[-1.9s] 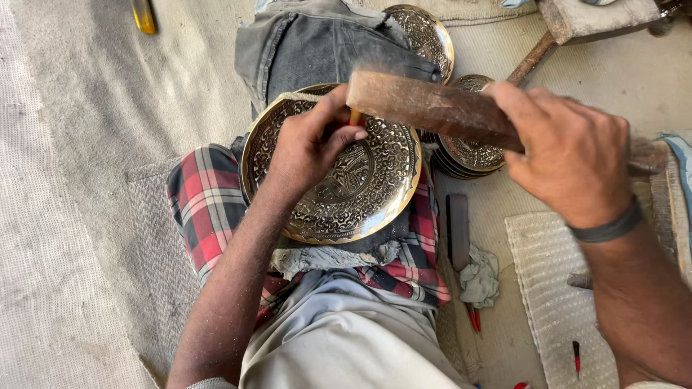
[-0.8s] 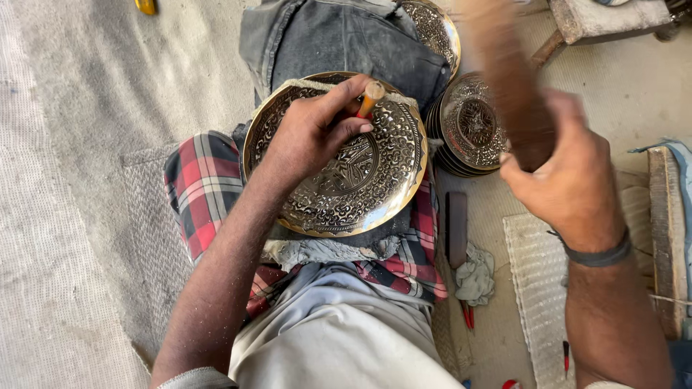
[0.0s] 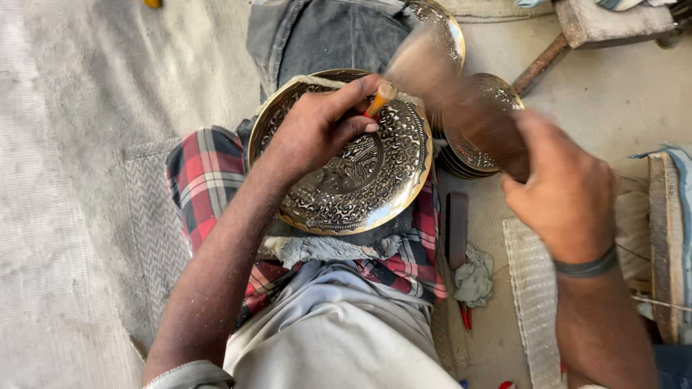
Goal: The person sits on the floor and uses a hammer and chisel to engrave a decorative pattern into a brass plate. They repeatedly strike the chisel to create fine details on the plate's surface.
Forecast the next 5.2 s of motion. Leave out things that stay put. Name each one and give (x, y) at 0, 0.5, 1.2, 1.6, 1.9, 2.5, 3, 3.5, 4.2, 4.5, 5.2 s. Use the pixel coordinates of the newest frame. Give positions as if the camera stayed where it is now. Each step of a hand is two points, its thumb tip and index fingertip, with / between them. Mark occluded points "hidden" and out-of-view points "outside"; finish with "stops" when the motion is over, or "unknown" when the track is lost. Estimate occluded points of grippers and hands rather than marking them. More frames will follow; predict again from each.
wooden mallet stick: (492, 130) (541, 107) (499, 131) (500, 130) (557, 112) (492, 122) (508, 118) (522, 115) (484, 115) stops
right hand: (506, 174)/(524, 114) (505, 141)/(524, 108) (510, 167)/(523, 108) (513, 163)/(527, 113) (499, 161)/(532, 111) (505, 160)/(519, 109) (494, 152)/(520, 94) (496, 153)/(529, 96) (506, 148)/(514, 101) (505, 151)/(520, 95) (503, 149)/(511, 98)

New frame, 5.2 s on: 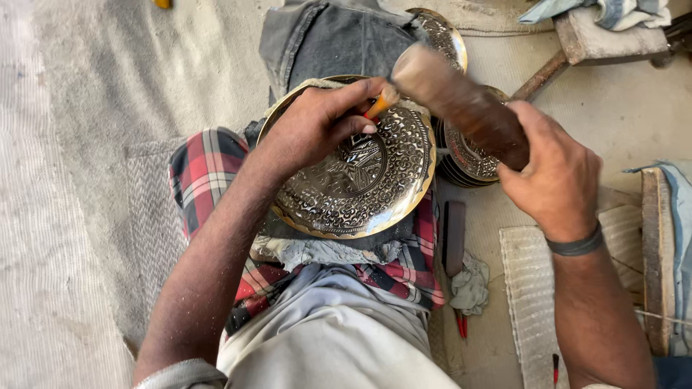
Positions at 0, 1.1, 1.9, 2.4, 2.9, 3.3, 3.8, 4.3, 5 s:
wooden mallet stick: (492, 128) (505, 109) (502, 111) (492, 122) (486, 134) (487, 145) (518, 184) (504, 202) (489, 154)
orange and red handled chisel: (376, 108) (375, 102) (374, 102) (376, 104) (378, 104) (378, 106) (363, 89) (381, 106) (384, 109)
left hand: (378, 130)/(390, 82) (376, 121)/(388, 73) (376, 120)/(389, 70) (378, 123)/(390, 73) (381, 123)/(394, 77) (377, 126)/(392, 80) (365, 109)/(372, 58) (379, 128)/(394, 81) (383, 126)/(402, 85)
right hand: (503, 160)/(515, 112) (508, 143)/(534, 94) (502, 138)/(524, 90) (501, 155)/(525, 106) (499, 164)/(513, 119) (492, 172)/(512, 125) (457, 203)/(493, 174) (434, 220)/(483, 192) (484, 181)/(511, 121)

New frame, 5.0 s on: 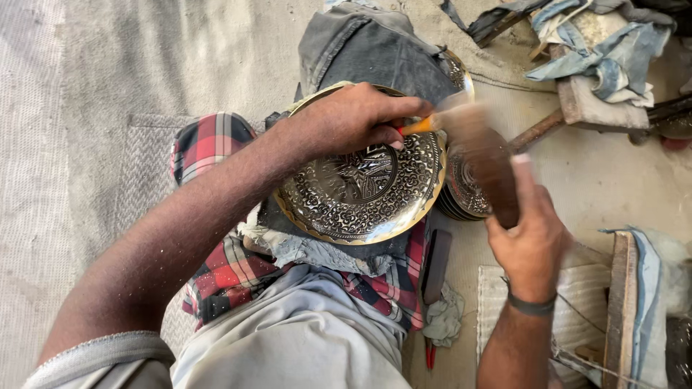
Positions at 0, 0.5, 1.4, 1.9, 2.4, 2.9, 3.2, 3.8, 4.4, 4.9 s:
wooden mallet stick: (497, 189) (529, 198) (536, 200) (496, 182) (552, 175) (524, 165) (534, 178) (518, 170) (515, 179) (488, 175)
orange and red handled chisel: (411, 129) (412, 135) (413, 131) (385, 124) (380, 132) (378, 125) (383, 128) (389, 128) (399, 138) (399, 131)
left hand: (407, 145)/(431, 110) (410, 150)/(438, 115) (402, 146)/(426, 115) (386, 140)/(383, 97) (385, 147)/(385, 109) (384, 140)/(383, 102) (383, 143)/(388, 103) (391, 146)/(395, 101) (395, 158)/(410, 122) (394, 152)/(411, 114)
right hand: (489, 214)/(524, 161) (486, 216)/(549, 177) (495, 213)/(539, 180) (491, 201)/(519, 145) (553, 177)/(516, 125) (504, 196)/(540, 117) (530, 194)/(523, 130) (492, 192)/(552, 126) (490, 194)/(543, 138) (485, 213)/(519, 158)

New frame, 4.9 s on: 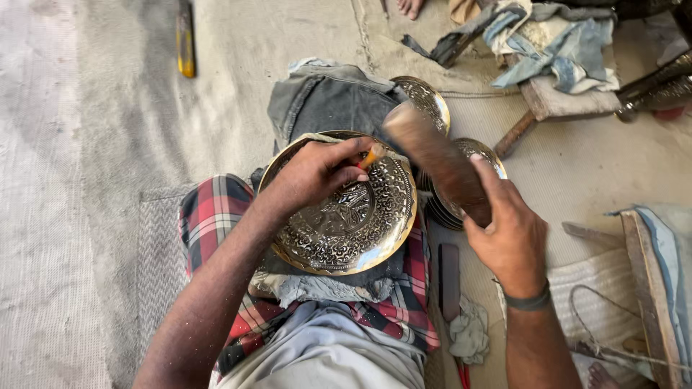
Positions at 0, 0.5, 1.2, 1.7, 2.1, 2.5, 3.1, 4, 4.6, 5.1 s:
wooden mallet stick: (460, 184) (467, 195) (465, 193) (467, 113) (432, 130) (440, 140) (440, 145) (445, 165) (504, 227) (489, 244)
orange and red handled chisel: (367, 161) (363, 162) (321, 147) (326, 151) (323, 147) (327, 148) (332, 156) (338, 161) (353, 144) (398, 175)
left hand: (366, 180)/(374, 144) (364, 181)/(375, 145) (333, 164)/(315, 131) (335, 166)/(324, 132) (335, 164)/(317, 131) (336, 168)/(322, 134) (342, 171)/(329, 135) (345, 177)/(338, 142) (353, 163)/(354, 134) (391, 187)/(417, 163)
right hand: (467, 220)/(482, 162) (460, 214)/(484, 164) (438, 223)/(469, 169) (454, 149)/(463, 88) (443, 160)/(427, 88) (458, 168)/(440, 103) (457, 183)/(443, 109) (446, 191)/(442, 128) (444, 245)/(478, 227) (444, 251)/(478, 232)

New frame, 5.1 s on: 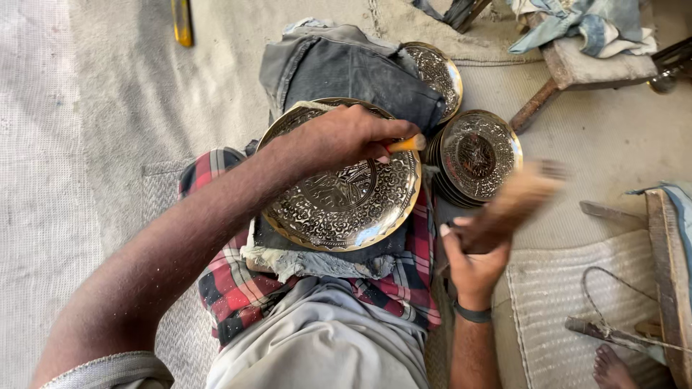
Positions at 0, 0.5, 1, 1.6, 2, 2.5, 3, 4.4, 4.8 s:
wooden mallet stick: (497, 219) (499, 204) (462, 204) (463, 197) (465, 192) (482, 192) (460, 190) (495, 181) (469, 178)
orange and red handled chisel: (398, 146) (397, 151) (397, 156) (394, 155) (391, 153) (380, 154) (315, 76) (372, 146) (372, 146)
left hand: (391, 159)/(419, 132) (392, 159)/(419, 137) (389, 158)/(417, 144) (383, 165)/(411, 141) (382, 166)/(410, 135) (375, 170)/(402, 135) (325, 109)/(320, 86) (373, 166)/(382, 130) (371, 165)/(382, 128)
right hand: (449, 227)/(486, 207) (448, 217)/(474, 202) (451, 221)/(474, 202) (454, 217)/(477, 194) (454, 216)/(477, 193) (451, 214)/(477, 191) (416, 224)/(438, 201) (466, 201)/(486, 160) (471, 204)/(493, 164)

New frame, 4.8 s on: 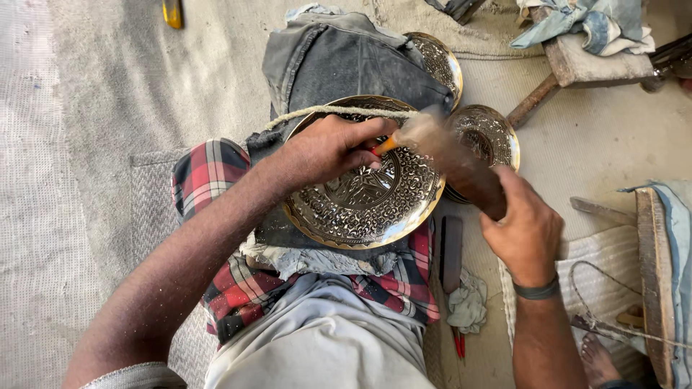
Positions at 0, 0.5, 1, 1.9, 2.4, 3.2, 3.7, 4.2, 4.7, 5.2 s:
wooden mallet stick: (476, 182) (515, 172) (478, 188) (512, 182) (486, 193) (501, 200) (517, 196) (503, 209) (475, 199) (489, 177)
orange and red handled chisel: (384, 147) (383, 148) (387, 150) (387, 152) (388, 155) (386, 159) (389, 156) (387, 159) (368, 142) (372, 146)
left hand: (381, 166)/(394, 128) (380, 166)/(396, 132) (378, 167)/(398, 136) (380, 167)/(404, 135) (381, 169)/(405, 140) (381, 171)/(407, 141) (379, 174)/(411, 148) (376, 173)/(406, 153) (366, 157)/(377, 121) (367, 161)/(384, 130)
right hand: (477, 207)/(502, 169) (476, 205)/(503, 169) (473, 207)/(498, 172) (465, 207)/(496, 177) (462, 212)/(484, 183) (458, 214)/(482, 198) (459, 216)/(482, 199) (451, 221)/(470, 205) (442, 224)/(467, 203) (462, 204)/(484, 173)

